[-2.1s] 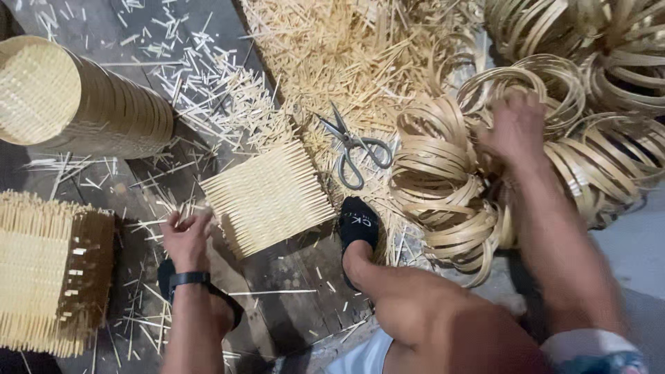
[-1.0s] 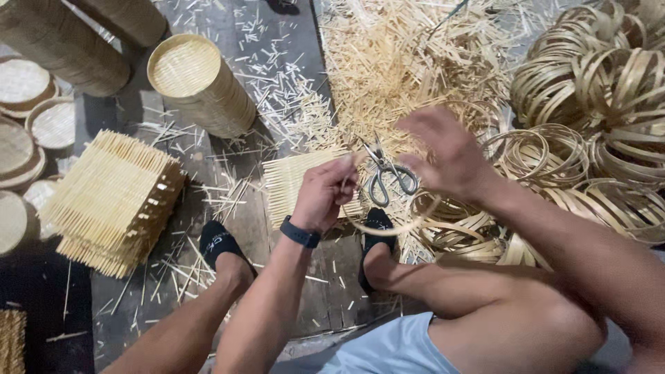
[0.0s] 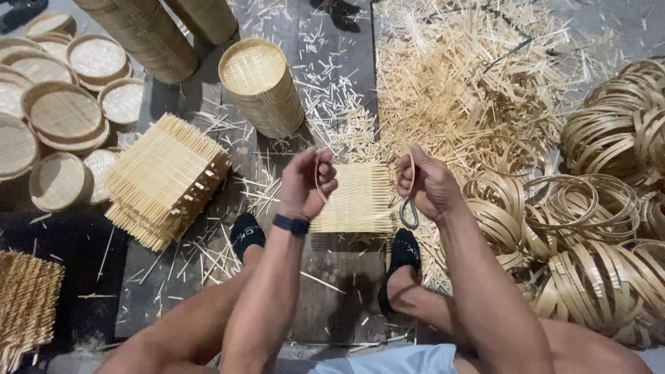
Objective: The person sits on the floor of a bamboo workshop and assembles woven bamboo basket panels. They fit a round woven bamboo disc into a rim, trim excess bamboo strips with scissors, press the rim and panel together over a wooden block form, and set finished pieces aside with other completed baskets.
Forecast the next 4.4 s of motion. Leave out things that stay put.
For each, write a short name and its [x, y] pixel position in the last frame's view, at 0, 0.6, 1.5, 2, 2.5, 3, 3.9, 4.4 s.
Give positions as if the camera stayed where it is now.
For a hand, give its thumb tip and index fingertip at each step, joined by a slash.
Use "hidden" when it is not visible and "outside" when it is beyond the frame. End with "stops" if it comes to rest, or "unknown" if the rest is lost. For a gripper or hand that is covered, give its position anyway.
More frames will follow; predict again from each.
metal scissors: [408, 208] [408, 208] [408, 208] [408, 208] [408, 208] [408, 208] [408, 208] [418, 189]
bamboo rim ring: [364, 192] [348, 198] [344, 204] [344, 202] [346, 197] [344, 190] [349, 179] [348, 187]
woven bamboo panel: [351, 198] [351, 198] [351, 198] [351, 198] [345, 192] [345, 184] [353, 174] [355, 182]
left hand: [311, 145]/[323, 159] [309, 169]/[311, 171] [315, 204]/[312, 200] [315, 207]/[311, 201] [331, 173]/[328, 167] [335, 165]/[336, 164] [344, 189]/[346, 177] [369, 202]/[342, 168]
right hand: [418, 142]/[402, 165] [380, 180]/[383, 175] [371, 196]/[374, 193] [370, 193]/[374, 190] [338, 222]/[343, 189] [332, 218]/[333, 194] [443, 185]/[455, 189] [411, 213]/[435, 197]

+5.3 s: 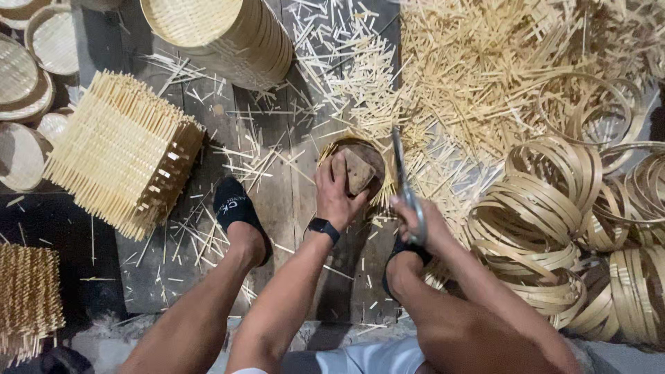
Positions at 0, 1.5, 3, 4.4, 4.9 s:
metal scissors: [404, 192] [403, 168] [406, 169] [400, 174] [456, 143]
bamboo rim ring: [353, 169] [357, 179] [352, 177] [354, 187] [353, 190]
woven bamboo panel: [356, 169] [356, 179] [352, 177] [354, 187] hidden
round wooden block form: [356, 169] [362, 179] [356, 177] [359, 189] [364, 196]
left hand: [364, 193]/[339, 151] [369, 202]/[350, 154] [369, 197]/[342, 152] [361, 212]/[375, 175] [338, 160]/[336, 162]
right hand: [391, 201]/[398, 219] [416, 179]/[432, 168] [423, 180]/[433, 167] [417, 183]/[429, 173] [414, 174]/[425, 160]

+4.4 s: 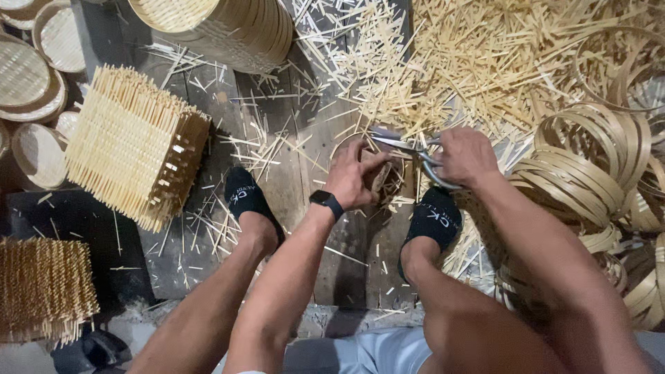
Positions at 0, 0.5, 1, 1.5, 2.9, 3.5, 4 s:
metal scissors: [418, 152] [482, 113] stops
bamboo rim ring: [368, 168] [368, 171] [380, 173] [381, 181] [362, 165] [368, 133] outside
woven bamboo panel: [368, 168] hidden hidden hidden [362, 165] [368, 133] outside
round wooden block form: [371, 171] [377, 178] [377, 178] [377, 178] [416, 193] [417, 203] [413, 192]
left hand: [376, 195]/[390, 155] [351, 141]/[349, 142] [369, 139]/[364, 135] [349, 178]/[348, 180] [320, 141]/[329, 153] [359, 179]/[373, 161] outside
right hand: [437, 161]/[451, 149] [434, 151]/[447, 135] [407, 159]/[413, 160] [414, 174]/[418, 178] [438, 184]/[420, 176] [441, 191]/[416, 179] [434, 178]/[413, 176]

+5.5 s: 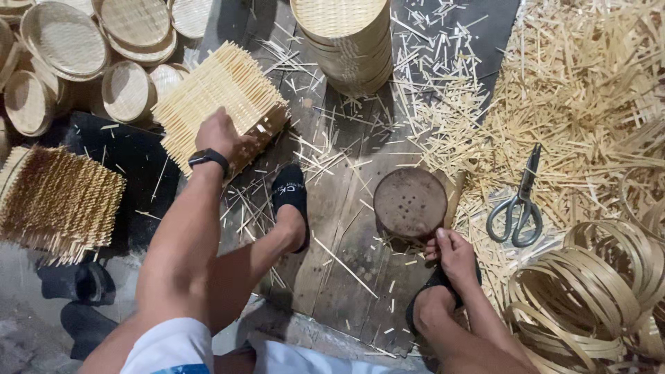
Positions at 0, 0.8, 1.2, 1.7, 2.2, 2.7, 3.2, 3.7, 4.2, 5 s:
woven bamboo panel: [218, 106] [239, 120] [234, 97] [412, 212] [402, 212] stops
bamboo rim ring: hidden hidden hidden hidden hidden [655, 222] [514, 332] [448, 346] [424, 243] [411, 216]
left hand: [251, 138]/[225, 117] [249, 153]/[249, 150] [233, 117]/[234, 122] [396, 240]/[394, 242] [365, 205]/[361, 194] [373, 174]/[368, 160] [474, 247]/[490, 230] [405, 203]/[409, 262] [361, 179]/[375, 199] [376, 193]/[375, 189]
right hand: [440, 232]/[432, 239] [442, 233]/[435, 237] [454, 236]/[442, 238] [441, 222]/[445, 214] [444, 224]/[463, 216] [635, 215]/[638, 216] [514, 280]/[527, 265] [417, 285]/[422, 275] [517, 223]/[482, 234] [451, 215]/[457, 211]

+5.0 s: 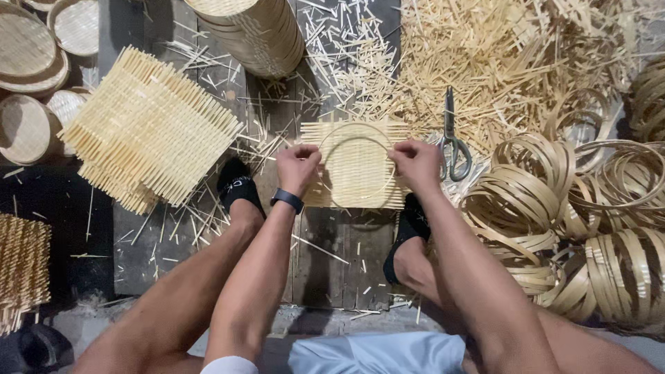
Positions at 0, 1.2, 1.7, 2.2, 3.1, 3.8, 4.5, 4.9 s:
metal scissors: [451, 140] [451, 140] [451, 140] [451, 140] [451, 140] [444, 142] [453, 157] [424, 176]
round wooden block form: hidden hidden hidden hidden hidden [358, 165] [374, 114] [362, 154]
woven bamboo panel: [353, 164] [353, 164] [353, 156] [361, 135] [349, 158] [369, 157] [383, 100] [371, 150]
bamboo rim ring: [356, 164] [351, 167] [353, 161] [354, 148] [346, 160] [356, 163] [372, 107] [360, 150]
left hand: [319, 152]/[317, 149] [319, 157]/[316, 155] [324, 135]/[320, 131] [349, 113]/[350, 111] [353, 141]/[349, 118] [377, 182]/[357, 141] [388, 136]/[388, 96] [358, 177]/[366, 130]
right hand: [390, 153]/[394, 148] [384, 162]/[391, 158] [370, 162]/[383, 151] [331, 184]/[333, 148] [395, 122]/[396, 133] [437, 165]/[453, 155] [438, 164]/[443, 176] [420, 187]/[433, 182]

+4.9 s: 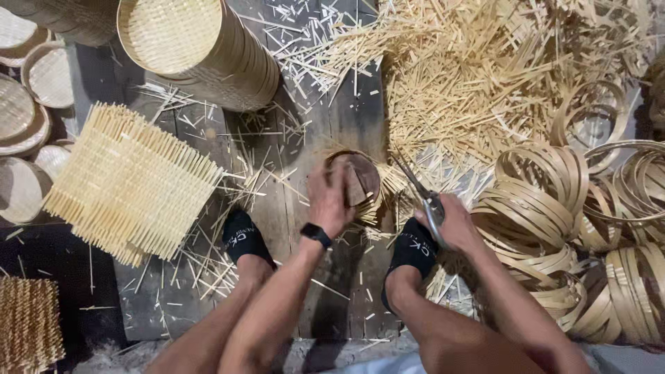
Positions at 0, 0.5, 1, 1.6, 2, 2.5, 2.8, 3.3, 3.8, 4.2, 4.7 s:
metal scissors: [424, 197] [409, 176] [401, 173] [400, 175] [398, 175] [395, 174] [400, 179] [393, 181] [401, 179] stops
round wooden block form: [354, 181] [356, 184] [359, 186] [352, 186] [354, 190] [352, 189] [346, 188] [348, 191] stops
woven bamboo panel: [362, 182] [363, 186] [359, 188] [349, 187] [347, 189] [346, 189] [341, 187] [344, 188] [348, 187] stops
left hand: [351, 209]/[353, 161] [373, 196]/[340, 161] [357, 206]/[361, 161] [364, 205]/[358, 169] [357, 215]/[362, 178] [367, 204]/[350, 165] [360, 206]/[354, 174] [356, 211]/[362, 179] [356, 218]/[352, 170] [359, 215]/[365, 181] [362, 220]/[363, 186]
right hand: [419, 214]/[434, 204] [422, 187]/[436, 177] [416, 181]/[431, 172] [416, 181]/[428, 172] [411, 184]/[421, 170] [405, 188]/[422, 166] [412, 189]/[427, 174] [401, 194]/[417, 178] [411, 188]/[426, 180] [408, 185]/[417, 176] [416, 187]/[424, 172]

